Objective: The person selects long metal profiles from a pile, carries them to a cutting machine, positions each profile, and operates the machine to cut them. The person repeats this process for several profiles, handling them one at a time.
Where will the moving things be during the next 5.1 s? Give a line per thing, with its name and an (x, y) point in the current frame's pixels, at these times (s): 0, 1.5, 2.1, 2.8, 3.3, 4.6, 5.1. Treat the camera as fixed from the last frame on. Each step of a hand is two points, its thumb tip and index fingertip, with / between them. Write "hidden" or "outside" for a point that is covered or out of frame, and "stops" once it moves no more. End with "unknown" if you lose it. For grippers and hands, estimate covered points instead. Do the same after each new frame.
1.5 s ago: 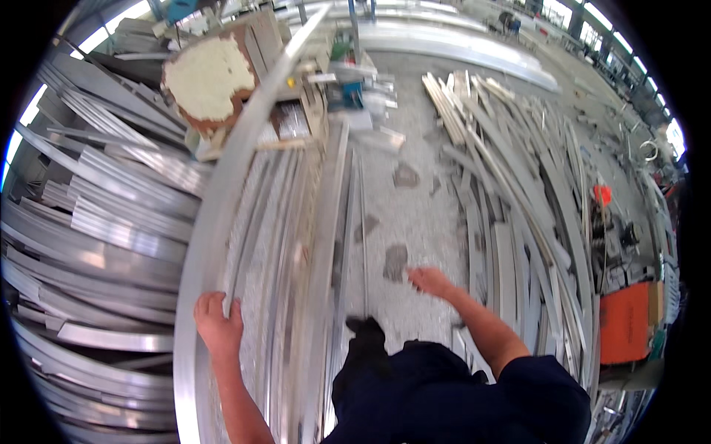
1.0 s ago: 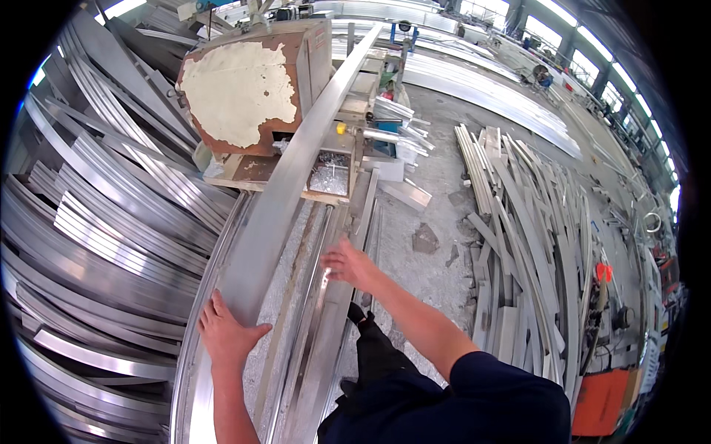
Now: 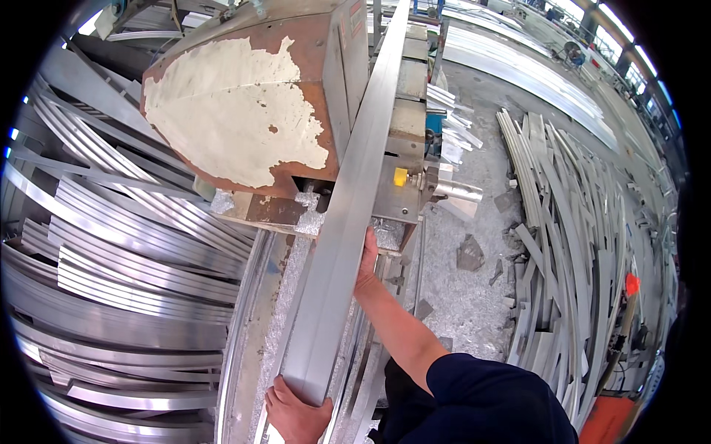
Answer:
long aluminum rectangular profile: (338, 255) (307, 332) (334, 227) (332, 215) (337, 214) (332, 210) (336, 216)
left hand: (323, 401)/(280, 379) outside (327, 416)/(263, 388) (327, 402)/(267, 389) stops
right hand: (371, 227)/(337, 224) (315, 404)/(292, 399) (353, 242)/(322, 245) (362, 259)/(335, 247) (365, 255)/(341, 242) (362, 258)/(340, 245) (361, 250)/(337, 245)

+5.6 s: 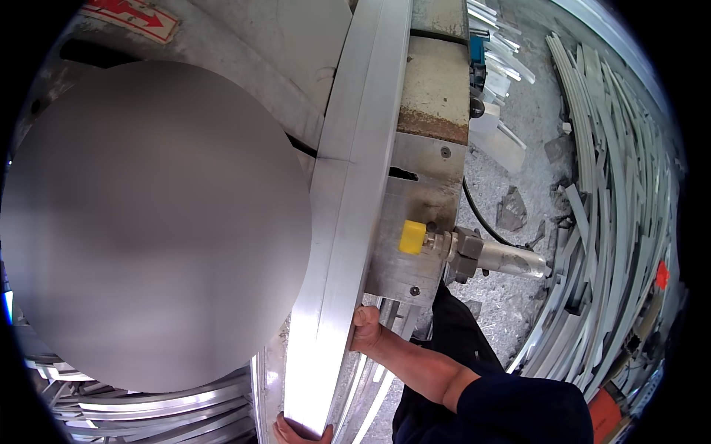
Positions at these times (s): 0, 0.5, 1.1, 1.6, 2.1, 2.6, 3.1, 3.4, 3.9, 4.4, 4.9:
long aluminum rectangular profile: (340, 228) (347, 224) (344, 284) outside outside outside outside outside outside outside outside
left hand: (330, 426)/(277, 414) (330, 427)/(279, 415) (329, 427)/(281, 411) outside outside outside outside outside outside outside outside
right hand: (352, 319)/(325, 317) (361, 322)/(324, 313) (378, 295)/(335, 301) outside outside outside outside outside outside outside outside

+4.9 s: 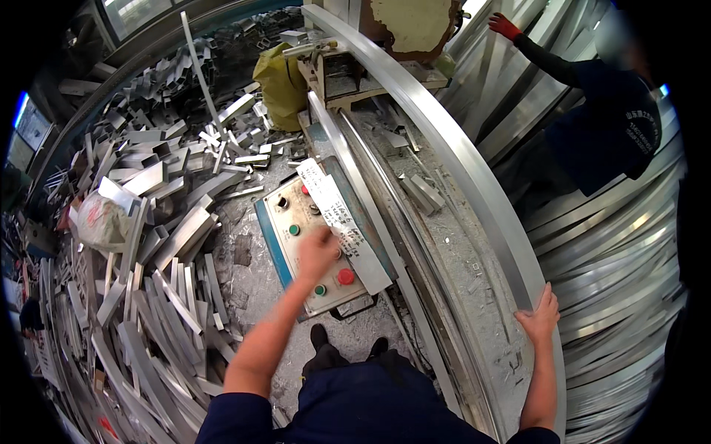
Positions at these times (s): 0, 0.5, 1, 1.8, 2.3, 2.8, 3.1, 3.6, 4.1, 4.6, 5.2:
long aluminum rectangular profile: (494, 205) (499, 214) (506, 229) (489, 208) (488, 204) (484, 199) (494, 206) (505, 239) (518, 266) (518, 249) (511, 244)
left hand: (344, 241)/(338, 234) (279, 205)/(280, 205) (289, 255)/(291, 248) (293, 256)/(294, 247) (293, 255)/(295, 247) (292, 255)/(294, 246) (295, 254)/(296, 245) (289, 247)/(291, 242) (289, 250)/(291, 240) (308, 291)/(310, 283) (305, 278)/(309, 267)

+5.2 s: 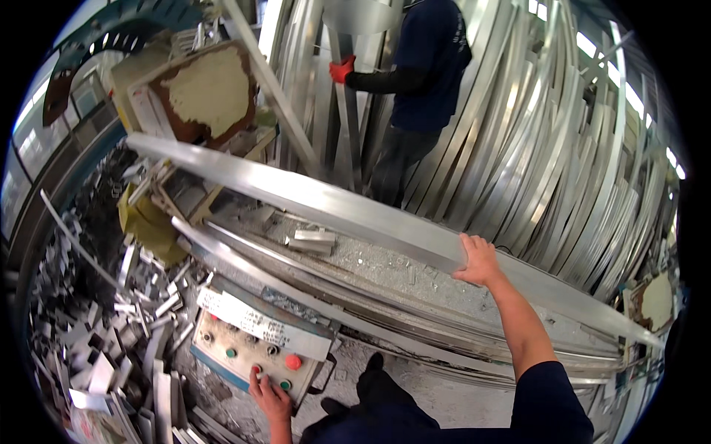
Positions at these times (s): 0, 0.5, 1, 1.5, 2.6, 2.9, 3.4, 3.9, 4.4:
long aluminum rectangular profile: (405, 233) (424, 240) (435, 240) (445, 247) (431, 231) (431, 224) (439, 236) (529, 279) (527, 278)
left hand: (272, 386)/(267, 377) (278, 382)/(267, 374) (277, 381)/(268, 375) (276, 381)/(270, 375) (283, 372)/(277, 364) (298, 392)/(295, 383) (298, 403)/(292, 393) (316, 384)/(314, 369) (330, 375)/(329, 360)
right hand: (459, 274)/(465, 236) (458, 278)/(464, 240) (459, 274)/(464, 239) (457, 275)/(462, 238) (478, 277)/(485, 239) (476, 272)/(480, 232) (459, 271)/(465, 235) (448, 267)/(456, 231) (449, 270)/(456, 234)

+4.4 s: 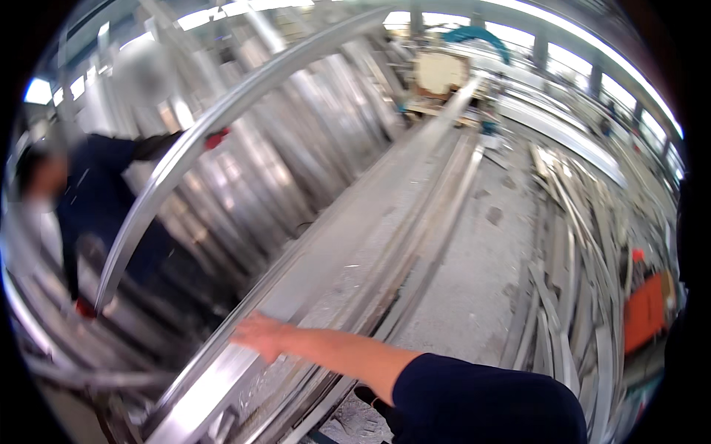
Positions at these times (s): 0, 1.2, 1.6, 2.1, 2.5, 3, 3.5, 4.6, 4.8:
long aluminum rectangular profile: (311, 266) (213, 386) (219, 377) (262, 334) (305, 273) (340, 237) (344, 233) (352, 223) (415, 131)
left hand: outside outside outside outside outside outside (349, 442)/(343, 442) (361, 414)/(353, 413) (388, 392)/(379, 391)
right hand: (267, 359)/(232, 339) (276, 354)/(237, 332) (276, 352)/(239, 331) (273, 357)/(235, 337) (266, 360)/(232, 341) (265, 363)/(233, 340) (269, 359)/(236, 341) (267, 368)/(235, 348) (360, 385)/(340, 374)

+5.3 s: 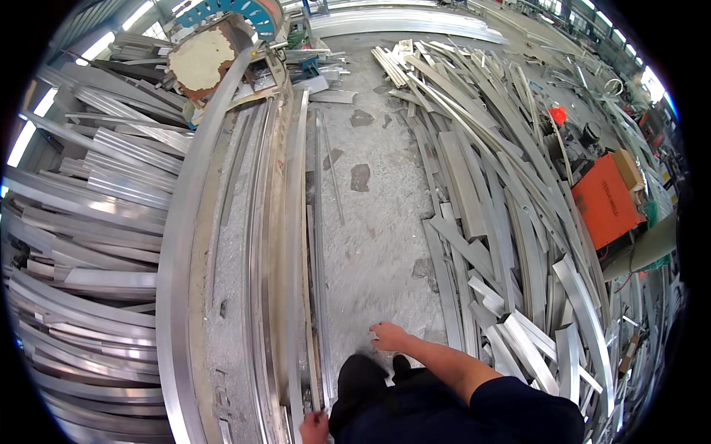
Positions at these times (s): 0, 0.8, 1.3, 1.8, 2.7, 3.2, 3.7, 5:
left hand: (325, 418)/(321, 417) (293, 244)/(293, 248) (319, 169)/(317, 175) (284, 109)/(279, 113) (405, 171)/(406, 176) (402, 284)/(407, 286) outside outside
right hand: (373, 344)/(373, 334) (403, 199)/(408, 205) (402, 125)/(404, 129) (348, 89)/(349, 91) (300, 141)/(298, 144) (207, 258)/(194, 264) (184, 423)/(157, 428) outside

